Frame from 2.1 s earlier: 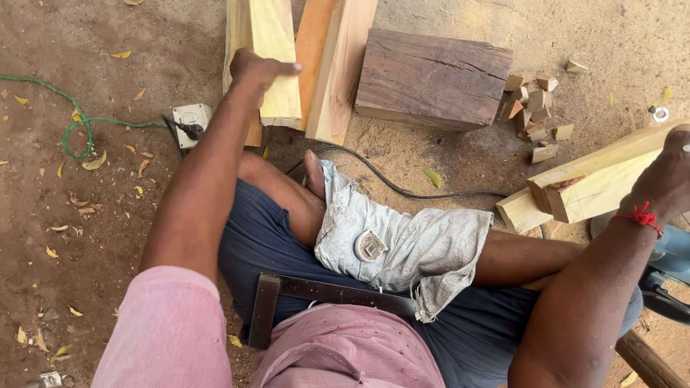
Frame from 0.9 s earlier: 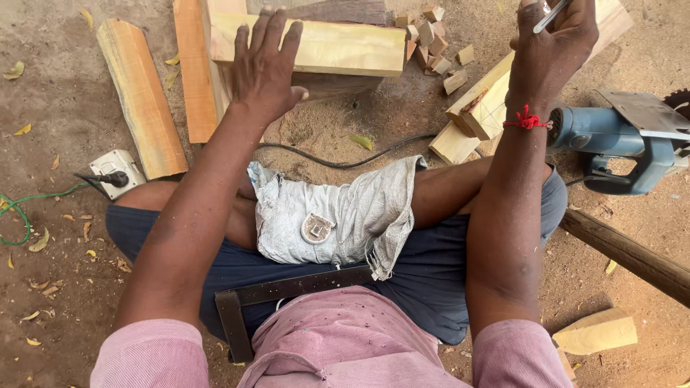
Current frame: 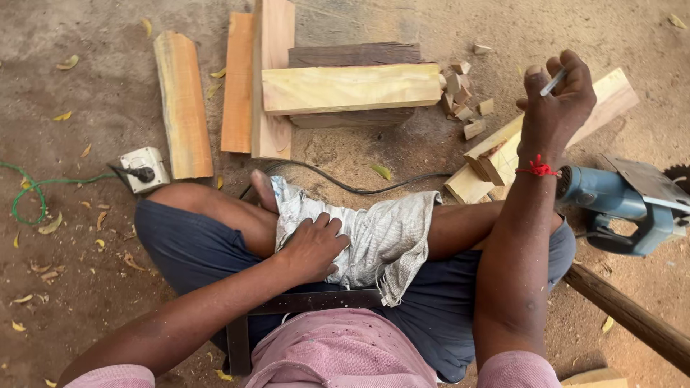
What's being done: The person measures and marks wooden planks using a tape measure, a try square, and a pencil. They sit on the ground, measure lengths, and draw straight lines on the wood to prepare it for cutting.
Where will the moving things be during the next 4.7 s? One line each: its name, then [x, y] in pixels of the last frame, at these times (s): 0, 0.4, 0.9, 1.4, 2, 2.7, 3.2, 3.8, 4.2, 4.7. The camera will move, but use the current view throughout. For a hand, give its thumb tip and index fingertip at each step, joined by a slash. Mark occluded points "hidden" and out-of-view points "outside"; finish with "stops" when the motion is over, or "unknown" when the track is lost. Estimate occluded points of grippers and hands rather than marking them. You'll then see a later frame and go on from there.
small tape measure: [330, 237] [359, 187] [348, 97] [345, 79] [351, 76] [359, 78] stops
grey marking pen: [553, 83] [479, 141] [478, 83] [454, 83] [491, 69] [477, 69] [459, 75] [458, 72] [457, 72] [445, 74]
left hand: [336, 268]/[338, 246] [367, 200]/[359, 189] [366, 100]/[344, 97] [357, 85]/[341, 72] [359, 77]/[346, 67] [362, 76]/[350, 71] stops
right hand: [535, 73]/[563, 53] [429, 134]/[426, 134] [435, 82]/[441, 78] [433, 74]/[440, 72] [457, 63]/[455, 62] [446, 68]/[443, 63] [435, 77]/[432, 68] [434, 77]/[432, 69] [428, 76]/[428, 72] [420, 79]/[420, 75]

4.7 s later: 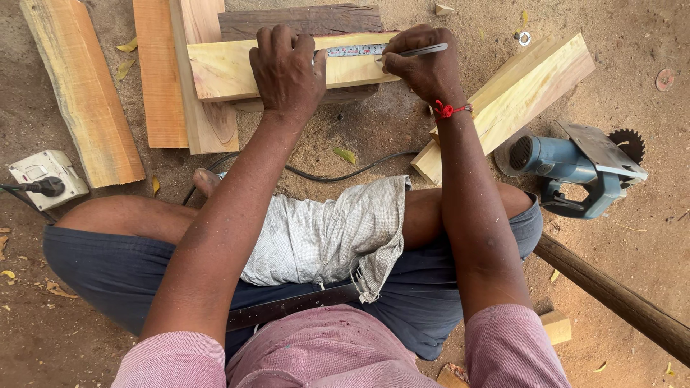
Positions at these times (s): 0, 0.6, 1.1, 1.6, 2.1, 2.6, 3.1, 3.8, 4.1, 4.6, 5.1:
small tape measure: [313, 57] [297, 208] [307, 246] stops
metal try square: [278, 308] [278, 308] [265, 316] [223, 272] [355, 62] [362, 45] [362, 46] [361, 44] [359, 38] [361, 38] [363, 25]
grey marking pen: [415, 52] [549, 45] [437, 66] [531, 70] [402, 142] [402, 106] [402, 106] [446, 109] [426, 59] [415, 49] [414, 45]
left hand: [324, 55]/[307, 52] [318, 212]/[307, 209] [226, 371]/[174, 377] outside/[170, 363] [355, 119]/[318, 127] [349, 125]/[366, 33] [355, 96]/[366, 39] [348, 107]/[368, 49] [346, 109]/[364, 50] [349, 111]/[366, 52] [352, 111]/[367, 54]
right hand: [386, 59]/[387, 53] [518, 19]/[516, 17] [420, 55]/[422, 48] [503, 40]/[498, 20] [378, 117]/[361, 121] [375, 86]/[368, 90] [374, 87]/[366, 89] [426, 73]/[410, 79] [399, 40]/[399, 41] [392, 37]/[386, 44] [395, 42]/[392, 40]

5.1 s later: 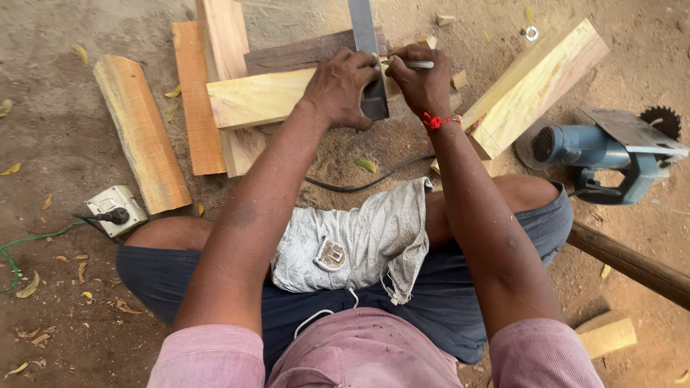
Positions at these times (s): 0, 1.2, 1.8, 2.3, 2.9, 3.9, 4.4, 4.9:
metal try square: [368, 52] [377, 66] [364, 71] [364, 69] [363, 73] [344, 74] [353, 76] [358, 71]
grey marking pen: [413, 64] [454, 81] [436, 79] [435, 82] [435, 88] [415, 25] [435, 22] [427, 96]
left hand: [363, 128]/[373, 76] [365, 99]/[370, 74] [362, 83]/[354, 82] [370, 87]/[361, 71] [367, 82]/[362, 65] [368, 79]/[362, 61] [372, 83]/[363, 71] [360, 78]/[351, 75]
right hand: [395, 63]/[393, 62] [437, 60]/[432, 72] [422, 70]/[422, 67] [419, 70]/[416, 69] [417, 74]/[414, 76] [391, 36]/[394, 43] [424, 33]/[420, 46] [410, 85]/[408, 90]

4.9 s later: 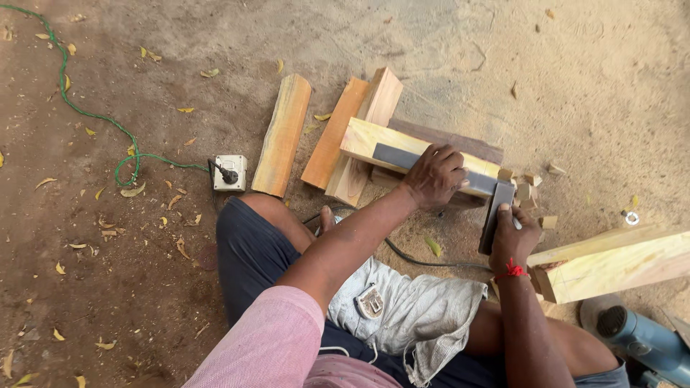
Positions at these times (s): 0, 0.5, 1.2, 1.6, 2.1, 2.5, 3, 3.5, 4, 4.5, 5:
metal try square: [464, 176] [457, 170] [462, 169] [462, 167] [458, 164] [458, 165] [455, 164] [461, 163] [471, 165] stops
grey marking pen: [515, 221] [506, 211] [512, 210] [518, 211] [515, 188] [499, 181] [488, 172] [521, 198] [498, 234] [509, 226] [518, 178]
left hand: [465, 182]/[458, 176] [456, 165]/[454, 167] [465, 164]/[466, 163] [463, 162]/[466, 160] [465, 160]/[464, 161] [465, 159]/[464, 162] [465, 159]/[463, 162] [460, 157]/[459, 157] [473, 184]/[468, 124] [481, 195]/[472, 135] [485, 193]/[473, 134]
right hand: [503, 206]/[499, 209] [495, 197]/[492, 199] [503, 195]/[501, 196] [508, 192]/[506, 192] [491, 175]/[491, 175] [478, 173]/[479, 173] [468, 169]/[468, 169] [503, 179]/[504, 181] [484, 211]/[470, 217] [495, 207]/[485, 214] [506, 167]/[505, 163]

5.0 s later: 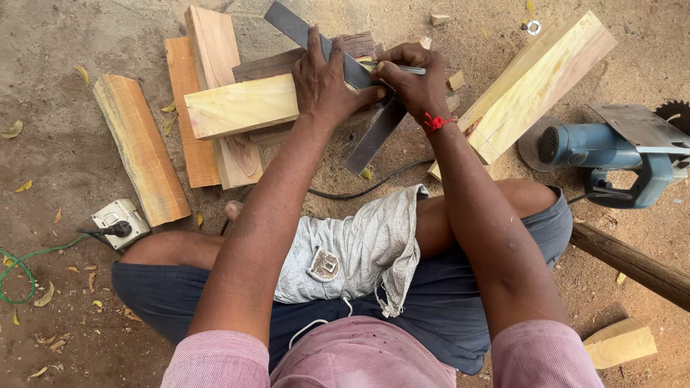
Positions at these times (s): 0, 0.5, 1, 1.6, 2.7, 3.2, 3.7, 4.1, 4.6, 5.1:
metal try square: [350, 68] [352, 71] [353, 75] [352, 74] [355, 75] [364, 66] [353, 95] [345, 115] [335, 114] [339, 107]
grey marking pen: [401, 68] [404, 64] [407, 61] [406, 61] [408, 64] [420, 97] [461, 60] [438, 101] [423, 103] [411, 95]
left hand: [382, 97]/[338, 34] [386, 100]/[337, 38] [386, 101]/[339, 41] [387, 96]/[337, 40] [387, 94]/[335, 43] [388, 99]/[350, 46] unknown
right hand: [382, 62]/[381, 57] [388, 60]/[383, 58] [384, 61]/[381, 57] [385, 59]/[380, 59] [394, 67]/[391, 64] [396, 88]/[396, 87] [484, 63]/[470, 34] [419, 85]/[418, 84] [399, 90]/[396, 90] [386, 82]/[384, 81]

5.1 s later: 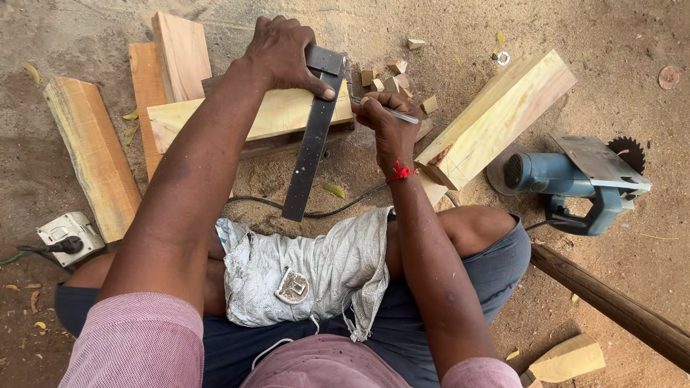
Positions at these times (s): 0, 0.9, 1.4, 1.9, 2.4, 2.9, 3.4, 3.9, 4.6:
pale yellow wooden plank: [261, 114] [261, 114] [261, 114] [261, 114] [261, 114] [259, 119] [510, 95] [502, 104] [502, 104]
metal try square: [320, 119] [324, 122] [327, 121] [331, 121] [261, 199] [256, 348] [281, 316] stops
grey marking pen: [392, 112] [384, 106] [375, 107] [359, 137] [372, 116] [402, 113] [428, 109] [450, 107] [497, 108]
thick pinkish wooden plank: [188, 86] [188, 86] [188, 86] [188, 86] [188, 86] [188, 86] [188, 86] [166, 121] hidden
left hand: [327, 107]/[302, 61] [332, 107]/[312, 58] [334, 105]/[313, 59] [335, 105]/[316, 58] [207, 181]/[165, 191] [197, 358]/[184, 368] [156, 218]/[136, 220] [218, 154]/[142, 123] [359, 158]/[335, 147]
right hand: [368, 98]/[366, 97] [359, 96]/[357, 92] [354, 100]/[352, 100] [347, 121]/[344, 123] [340, 106]/[347, 82] [311, 167]/[325, 124] [468, 102]/[511, 122] [435, 86]/[493, 107] [463, 88]/[507, 95]

